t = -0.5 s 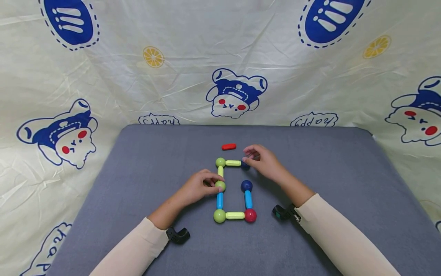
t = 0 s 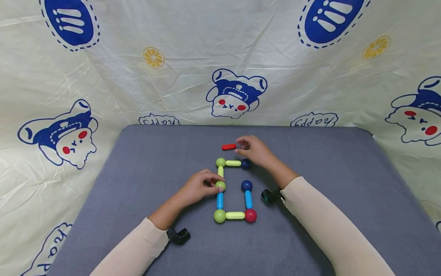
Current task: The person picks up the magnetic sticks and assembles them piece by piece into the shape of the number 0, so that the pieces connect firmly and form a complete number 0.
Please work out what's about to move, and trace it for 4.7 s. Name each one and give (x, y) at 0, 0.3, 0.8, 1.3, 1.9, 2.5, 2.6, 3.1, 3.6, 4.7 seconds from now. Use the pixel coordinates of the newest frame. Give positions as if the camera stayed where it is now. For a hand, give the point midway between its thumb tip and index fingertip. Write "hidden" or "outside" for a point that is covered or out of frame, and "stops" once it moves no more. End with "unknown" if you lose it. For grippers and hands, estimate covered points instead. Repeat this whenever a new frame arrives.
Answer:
red magnetic stick: (229, 146) (229, 146) (230, 149) (236, 145) (243, 147) (244, 160) (244, 162) (243, 171) stops
right hand: (243, 147) (239, 146) (240, 149) (245, 146) (251, 148) (252, 163) (252, 165) (252, 171) stops

